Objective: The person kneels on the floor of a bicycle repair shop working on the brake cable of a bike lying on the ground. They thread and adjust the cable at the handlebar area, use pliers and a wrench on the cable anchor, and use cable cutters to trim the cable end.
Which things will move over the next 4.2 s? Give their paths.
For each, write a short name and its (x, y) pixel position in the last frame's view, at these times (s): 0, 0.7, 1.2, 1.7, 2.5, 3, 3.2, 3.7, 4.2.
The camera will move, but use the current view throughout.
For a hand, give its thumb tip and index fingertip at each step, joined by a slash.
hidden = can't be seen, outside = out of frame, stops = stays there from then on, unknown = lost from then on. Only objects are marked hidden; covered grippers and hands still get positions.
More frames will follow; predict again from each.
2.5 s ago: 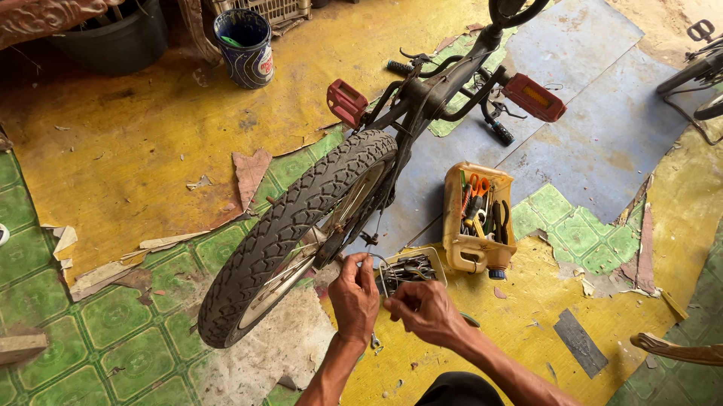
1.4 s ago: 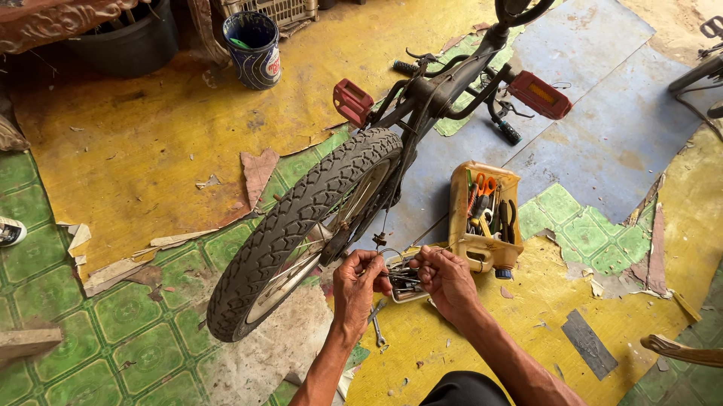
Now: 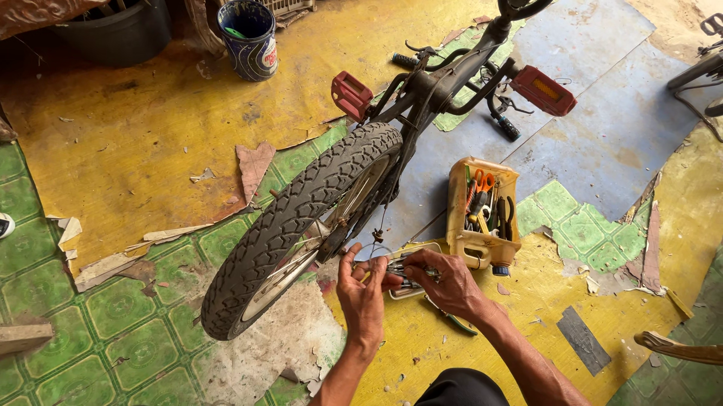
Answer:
thin steel brake cable: (374, 249) (373, 246) (369, 243) (381, 240) (379, 238) (391, 263) (398, 263) (397, 262) (399, 271)
small metal cable anchor: (377, 236) (387, 236) (390, 233) (394, 236) (394, 236) (402, 247) (394, 248) (390, 257) (399, 251)
left hand: (382, 259)/(361, 244) (365, 270)/(375, 269) (356, 269)/(358, 266) (369, 261)/(364, 245) (386, 278)/(387, 264) (385, 277)/(381, 272) (384, 278)/(382, 271) (386, 271)/(393, 277) (373, 282)/(383, 282)
right hand: (407, 271)/(406, 264) (403, 250)/(396, 242) (415, 257)/(405, 243) (413, 275)/(413, 264) (406, 271)/(408, 263) (414, 268)/(414, 262) (419, 284)/(421, 279) (403, 263)/(406, 263) (405, 267)/(405, 257)

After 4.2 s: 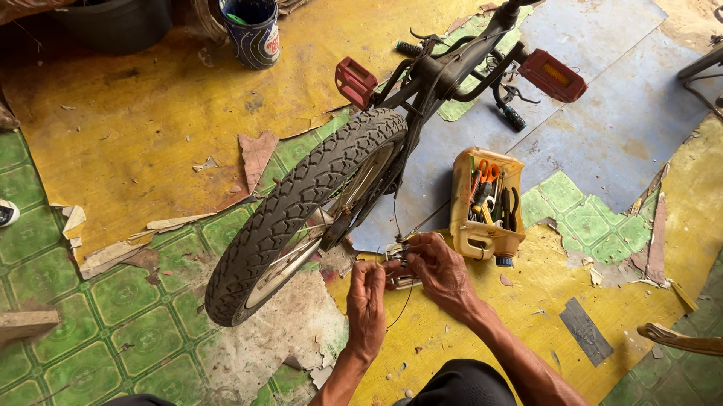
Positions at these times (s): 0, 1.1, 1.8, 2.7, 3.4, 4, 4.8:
thin steel brake cable: (403, 259) (392, 251) (393, 250) (385, 247) (395, 246) (397, 254) (397, 253)
small metal cable anchor: (403, 238) (384, 236) stops
left hand: (377, 269)/(387, 270) (384, 269)/(387, 268) (375, 262)/(383, 266) (370, 290)/(367, 290) (400, 258)/(383, 254) (390, 268)/(395, 260) (389, 273)/(395, 268)
right hand: (409, 255)/(410, 245) (424, 307)/(423, 306) (432, 260)/(415, 247) (408, 257)/(409, 245) (403, 268)/(399, 268) (401, 268)/(398, 272) (404, 248)/(401, 253)

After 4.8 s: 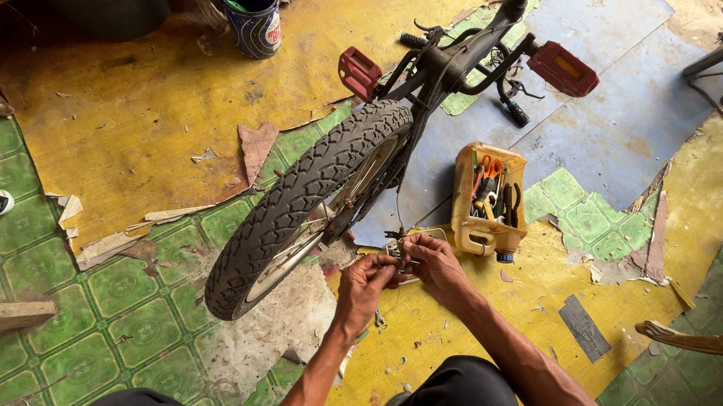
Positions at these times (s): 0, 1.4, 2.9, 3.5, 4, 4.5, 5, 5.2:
thin steel brake cable: (400, 248) (389, 237) (415, 227) (394, 232) (378, 235) (377, 235) (389, 229) (387, 229)
green-handled pliers: (464, 297) (464, 297) (464, 297) (464, 297) (464, 297) (471, 292) (537, 251) (500, 255)
small metal cable anchor: (398, 235) (409, 232) (406, 208) stops
left hand: (392, 268)/(398, 264) (387, 257)/(384, 254) (396, 251)/(399, 249) (427, 261)/(427, 259) (408, 259)/(412, 258) (397, 261)/(404, 262) (388, 244)/(395, 249) (387, 245)/(393, 249)
right hand: (407, 243)/(404, 248) (417, 242)/(411, 246) (474, 213)/(481, 214) (472, 230)/(490, 230) (445, 294)/(462, 271) (455, 302)/(461, 295) (426, 284)/(431, 290) (414, 281)/(422, 283)

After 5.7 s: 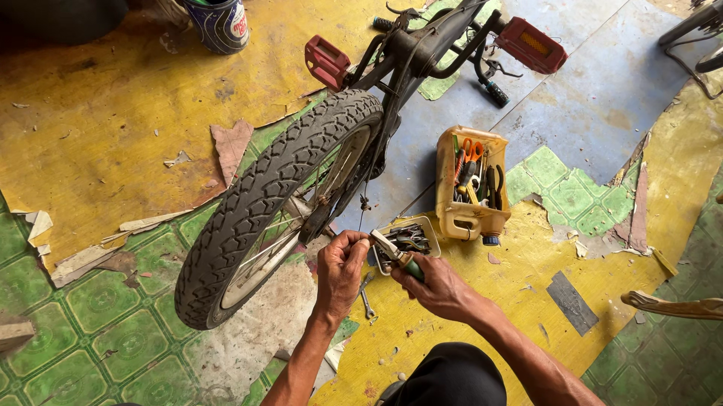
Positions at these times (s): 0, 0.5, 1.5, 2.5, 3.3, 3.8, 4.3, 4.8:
thin steel brake cable: (361, 224) (364, 227) (351, 229) (357, 230) (339, 245) (342, 251) (333, 247) (334, 250)
green-handled pliers: (400, 257) (404, 259) (401, 262) (396, 284) (407, 281) (384, 285) (406, 292) (416, 293)
left hand: (365, 241)/(371, 247) (378, 241)/(372, 257) (372, 249)/(376, 251) (357, 249)/(377, 250) (368, 286)/(372, 293) (363, 290)/(366, 302) (395, 281)/(393, 291) (390, 295)/(387, 305)
right hand: (393, 272)/(399, 277) (402, 271)/(409, 264) (394, 273)/(399, 268) (401, 291)/(401, 273) (400, 294)/(405, 300) (382, 296)/(394, 304) (405, 300)/(420, 309) (421, 308)/(431, 317)

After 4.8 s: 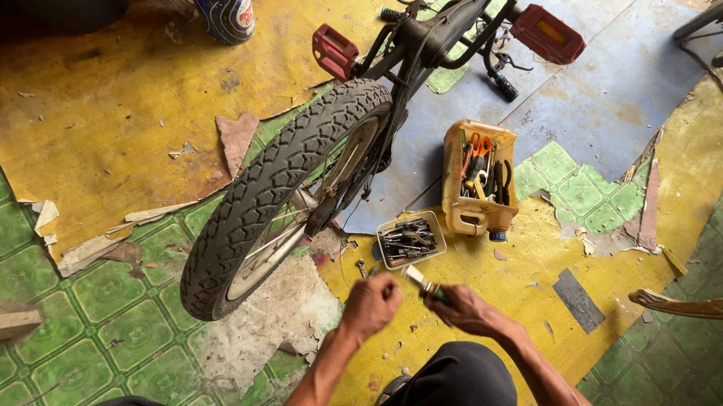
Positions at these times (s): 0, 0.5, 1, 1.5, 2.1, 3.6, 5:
thin steel brake cable: (340, 244) (361, 225) (370, 227) (377, 232) (373, 229) (381, 225) (359, 233)
green-handled pliers: (426, 286) (430, 280) (420, 280) (416, 276) (410, 271) (409, 268) (443, 308)
left hand: (395, 289)/(392, 300) (387, 269)/(394, 273) (377, 267)/(383, 271) (376, 263)/(382, 264) (372, 260)/(376, 267) (371, 257)/(377, 264) (411, 285)/(404, 299)
right hand: (427, 303)/(437, 312) (422, 294)/(420, 281) (408, 292)/(404, 271) (407, 286)/(405, 265) (411, 278)/(410, 251) (402, 283)/(400, 269) (412, 167)/(409, 163)

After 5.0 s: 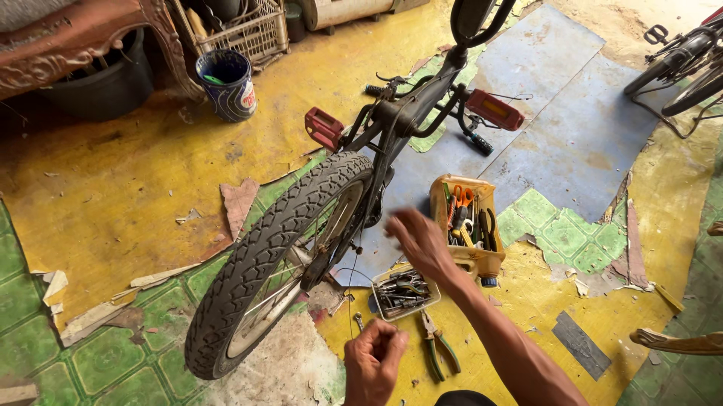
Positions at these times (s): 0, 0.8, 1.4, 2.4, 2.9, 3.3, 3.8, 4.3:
thin steel brake cable: (350, 284) (345, 284) (282, 327) (343, 315) (333, 329) (336, 315) (374, 250) hidden
small metal cable anchor: (357, 248) (357, 248) (357, 248) (341, 347) (319, 383) hidden hidden hidden
left hand: (400, 331)/(394, 346) (417, 363)/(408, 369) (359, 373)/(354, 369) (264, 393)/(272, 399) (320, 388)/(317, 379) (328, 378)/(328, 370) (277, 403)/(278, 403) (247, 393)/(253, 384)
right hand: (394, 222)/(392, 218) (379, 184)/(379, 193) (370, 185)/(373, 195) (351, 344)/(351, 352) (330, 386)/(326, 390) (332, 365)/(322, 353) (391, 323)/(396, 324) (409, 300)/(412, 299)

